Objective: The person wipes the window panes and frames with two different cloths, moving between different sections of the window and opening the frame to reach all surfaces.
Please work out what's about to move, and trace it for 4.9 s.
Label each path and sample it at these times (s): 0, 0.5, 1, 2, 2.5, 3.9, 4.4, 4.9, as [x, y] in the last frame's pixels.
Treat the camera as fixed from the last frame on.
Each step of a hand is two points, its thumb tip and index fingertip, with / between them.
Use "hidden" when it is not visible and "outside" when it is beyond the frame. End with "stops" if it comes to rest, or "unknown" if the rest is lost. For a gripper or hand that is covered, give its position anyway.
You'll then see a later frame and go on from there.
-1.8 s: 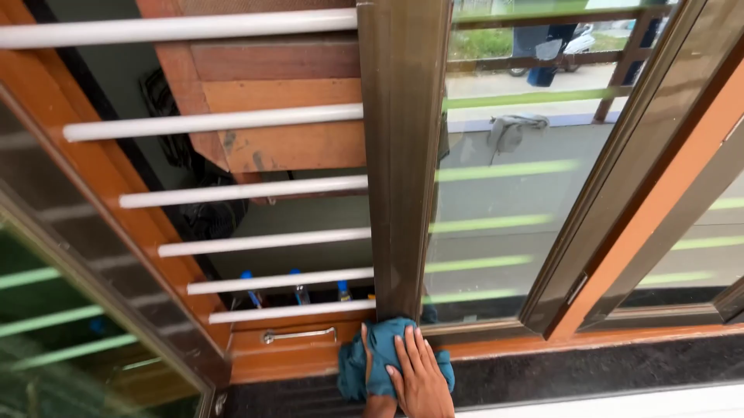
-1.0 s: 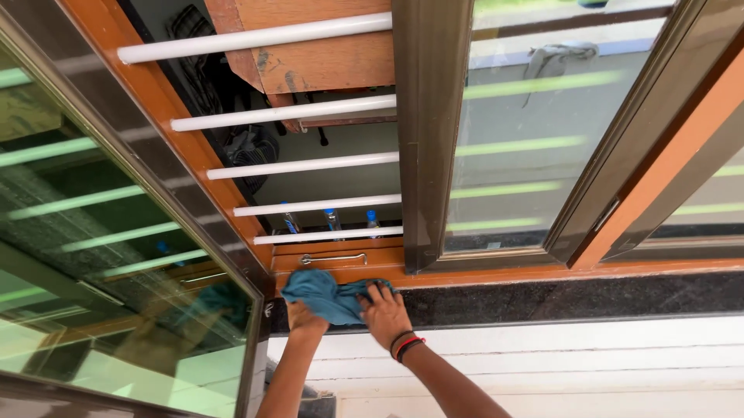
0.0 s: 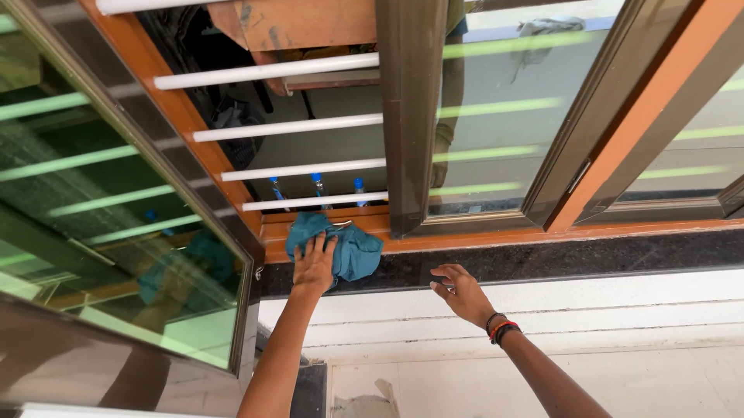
teal cloth: [335, 248] [338, 260] hidden hidden hidden [507, 255] stops
white cloth: hidden hidden hidden hidden outside [543, 266] [559, 265] [567, 272]
left hand: [325, 265]/[335, 232] [376, 274]/[377, 263] outside/[580, 414] outside outside [402, 221]/[376, 217] [394, 219]/[381, 229] [444, 201]/[418, 204]
right hand: [433, 284]/[434, 271] [494, 300]/[494, 289] outside outside outside [582, 240]/[567, 228] [615, 184]/[571, 208] [568, 254]/[537, 245]

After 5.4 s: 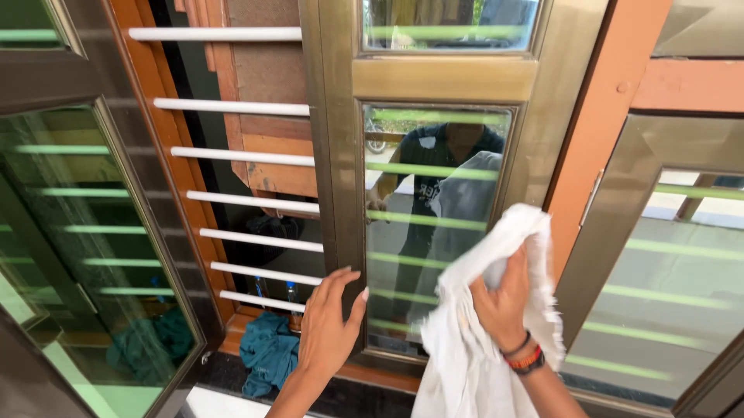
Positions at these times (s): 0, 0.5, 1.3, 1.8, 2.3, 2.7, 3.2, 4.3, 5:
white cloth: [488, 319] [473, 223] [419, 206] [464, 214] [409, 199] [413, 252] [405, 215] [439, 220] [443, 244]
left hand: [365, 296]/[354, 275] [322, 133]/[308, 122] [328, 148]/[328, 151] [326, 144]/[328, 147] [326, 144]/[325, 145] [327, 146]/[325, 147] [326, 147]/[327, 148] [333, 148]/[336, 149] [346, 148]/[349, 151]
right hand: [469, 269]/[498, 234] [451, 152]/[480, 129] [374, 148]/[382, 126] [463, 137]/[486, 110] [355, 129]/[371, 111] [376, 213]/[379, 205] [365, 147]/[378, 133] [422, 144]/[442, 121] [423, 178]/[434, 170]

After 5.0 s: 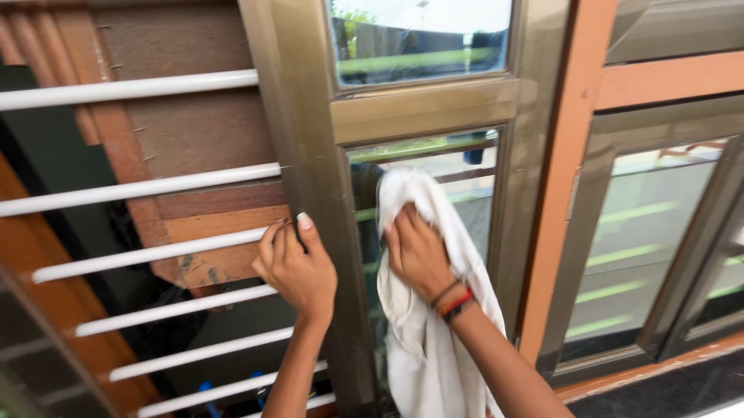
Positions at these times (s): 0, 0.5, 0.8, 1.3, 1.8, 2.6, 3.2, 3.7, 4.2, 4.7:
white cloth: [432, 296] [468, 300] [483, 334] [459, 263] [362, 245] [376, 332] [306, 324] [351, 408] outside [385, 331]
left hand: [305, 220]/[302, 221] [307, 217]/[307, 223] [306, 216]/[306, 220] [311, 220]/[307, 218] [278, 236]/[275, 220] [297, 268]/[272, 237] [301, 234]/[268, 199] [331, 370]/[311, 345] outside/[328, 389] [348, 284]/[332, 249]
right hand: [390, 231]/[396, 219] [466, 219]/[485, 196] [465, 270]/[474, 248] [401, 177]/[427, 151] [279, 151]/[279, 110] [326, 265]/[321, 238] [279, 258]/[288, 220] [313, 394]/[319, 357] [339, 405]/[341, 373] [363, 264]/[371, 239]

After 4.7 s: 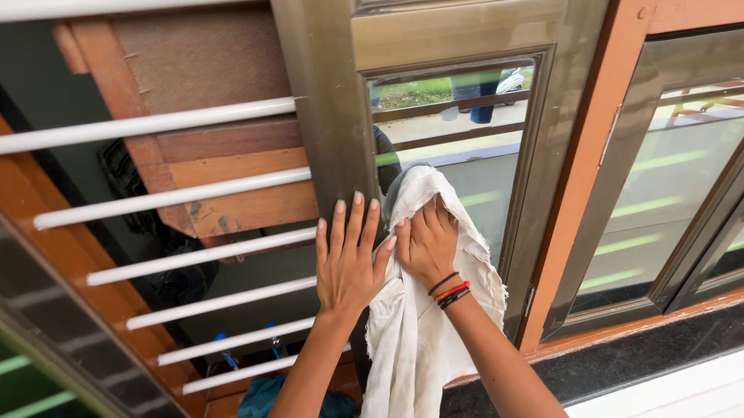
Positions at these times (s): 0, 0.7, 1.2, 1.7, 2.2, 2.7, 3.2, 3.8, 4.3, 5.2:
white cloth: [428, 290] [452, 350] [465, 265] [488, 339] [513, 272] [552, 230] [530, 305] [489, 408] [554, 401] outside
left hand: [390, 240]/[374, 202] [382, 248]/[368, 220] [386, 245]/[370, 215] [391, 244]/[373, 214] [394, 244]/[376, 215] [397, 244]/[380, 214] [397, 243]/[379, 213] [388, 245]/[370, 215] [430, 295]/[417, 266] outside
right hand: [405, 219]/[414, 193] [435, 321]/[444, 304] [457, 176]/[477, 151] [492, 288]/[512, 270] [518, 187]/[534, 175] [579, 67]/[605, 52] [558, 198]/[585, 191] [513, 375]/[521, 363] [660, 374]/[606, 346] [611, 368]/[574, 365]

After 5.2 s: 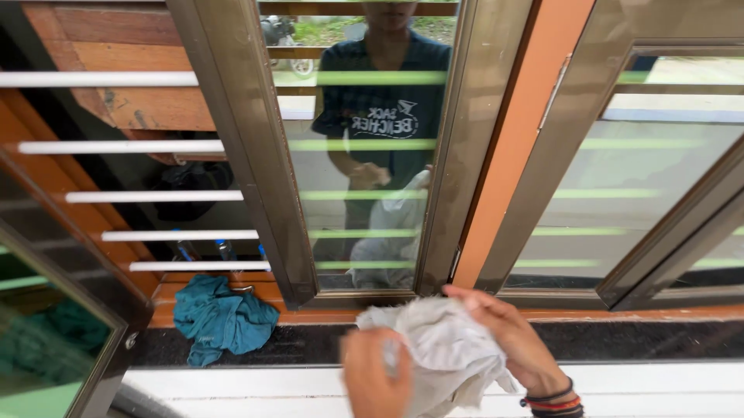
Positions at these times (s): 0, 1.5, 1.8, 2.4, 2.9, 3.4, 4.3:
white cloth: [436, 348] [388, 291] [399, 253] [408, 281] [391, 325] [387, 235] [345, 264]
left hand: [400, 345]/[392, 336] [412, 247]/[396, 225] [437, 199]/[419, 179] [439, 249]/[425, 230] [408, 294]/[396, 275] [366, 182]/[351, 162] [320, 195]/[308, 178]
right hand: [471, 302]/[449, 296] [455, 201]/[449, 182] [462, 210]/[462, 192] [456, 300]/[459, 281] [444, 334]/[446, 326] [394, 203]/[421, 174] [350, 256]/[357, 236]

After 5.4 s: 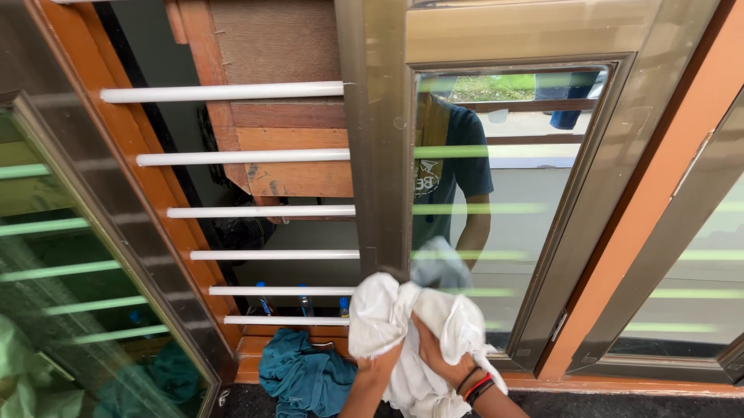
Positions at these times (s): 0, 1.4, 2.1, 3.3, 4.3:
white cloth: [418, 337] [404, 364] outside [436, 405] [486, 413]
left hand: [402, 307]/[391, 287] [384, 335]/[385, 334] outside [382, 288]/[387, 288] [405, 303]/[399, 281]
right hand: [417, 326]/[420, 308] [395, 350]/[404, 329] outside [402, 385]/[399, 362] [503, 363]/[515, 362]

